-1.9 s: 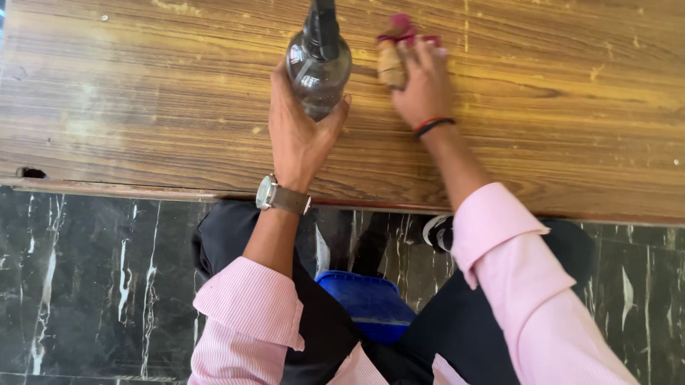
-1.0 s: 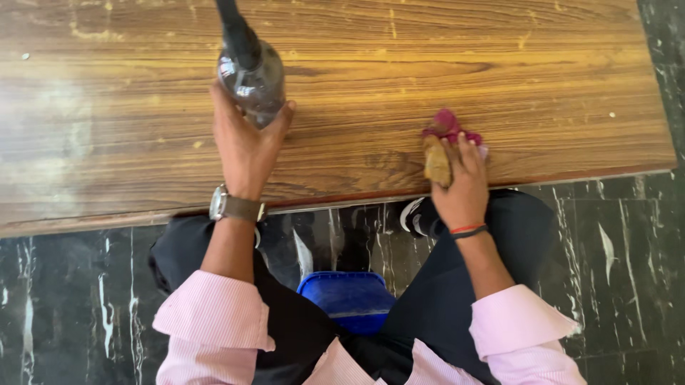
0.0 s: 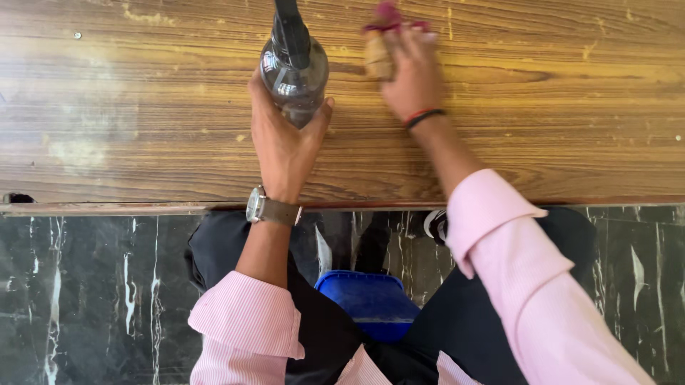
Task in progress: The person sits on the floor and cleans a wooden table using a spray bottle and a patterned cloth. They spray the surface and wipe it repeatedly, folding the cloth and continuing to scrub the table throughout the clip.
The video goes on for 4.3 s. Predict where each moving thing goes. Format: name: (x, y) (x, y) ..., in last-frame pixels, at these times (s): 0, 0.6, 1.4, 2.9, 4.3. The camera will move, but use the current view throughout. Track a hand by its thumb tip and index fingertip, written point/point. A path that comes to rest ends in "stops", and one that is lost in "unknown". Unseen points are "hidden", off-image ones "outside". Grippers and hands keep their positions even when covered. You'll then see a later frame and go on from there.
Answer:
clear spray bottle with black trigger: (293, 64) (297, 67) (308, 70) (306, 66) (313, 67)
maroon and tan cloth: (385, 41) (508, 142) (487, 85) (479, 89) (472, 88)
left hand: (327, 105)/(267, 61) (336, 104)/(279, 59) (343, 108)/(287, 60) (349, 119)/(286, 64) (353, 115)/(312, 73)
right hand: (391, 73)/(396, 32) (497, 172)/(511, 137) (478, 124)/(483, 82) (471, 131)/(477, 86) (460, 127)/(466, 82)

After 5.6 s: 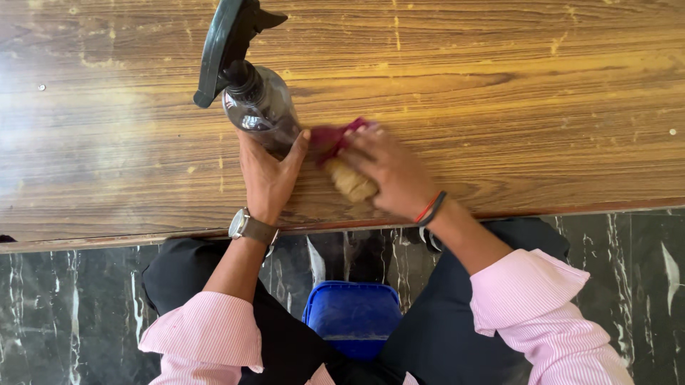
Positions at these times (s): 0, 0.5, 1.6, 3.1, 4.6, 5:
clear spray bottle with black trigger: (256, 101) (265, 100) (268, 86) stops
maroon and tan cloth: (342, 158) (358, 148) (340, 154) (356, 138) (389, 112) (379, 121)
left hand: (307, 135)/(255, 105) (310, 136)/(256, 106) (313, 118)/(263, 86) (317, 117)/(268, 86) (318, 120)/(268, 88) (317, 121)/(264, 85)
right hand: (373, 185)/(348, 151) (374, 178)/(358, 141) (369, 176)/(344, 142) (381, 164)/(361, 128) (407, 151)/(394, 108) (404, 154)/(386, 109)

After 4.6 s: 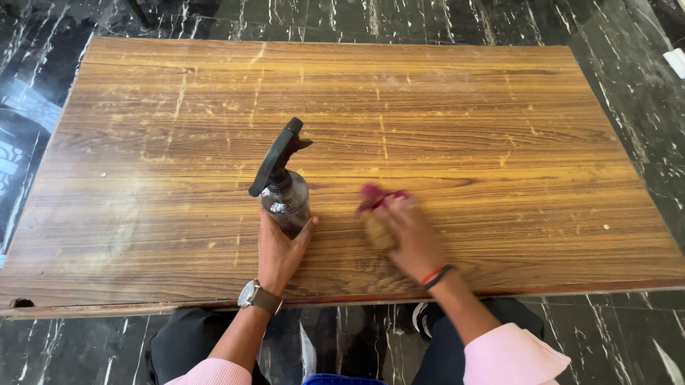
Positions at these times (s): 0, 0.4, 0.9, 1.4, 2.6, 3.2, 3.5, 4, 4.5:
maroon and tan cloth: (377, 214) (369, 221) (362, 227) (427, 189) (346, 242) (394, 204) (348, 237) (396, 205) (414, 190)
right hand: (394, 247)/(381, 211) (392, 249)/(374, 212) (377, 256)/(365, 221) (423, 219)/(425, 184) (365, 266)/(350, 232) (405, 237)/(396, 201) (369, 261)/(351, 229) (407, 238)/(399, 202) (418, 223)/(417, 189)

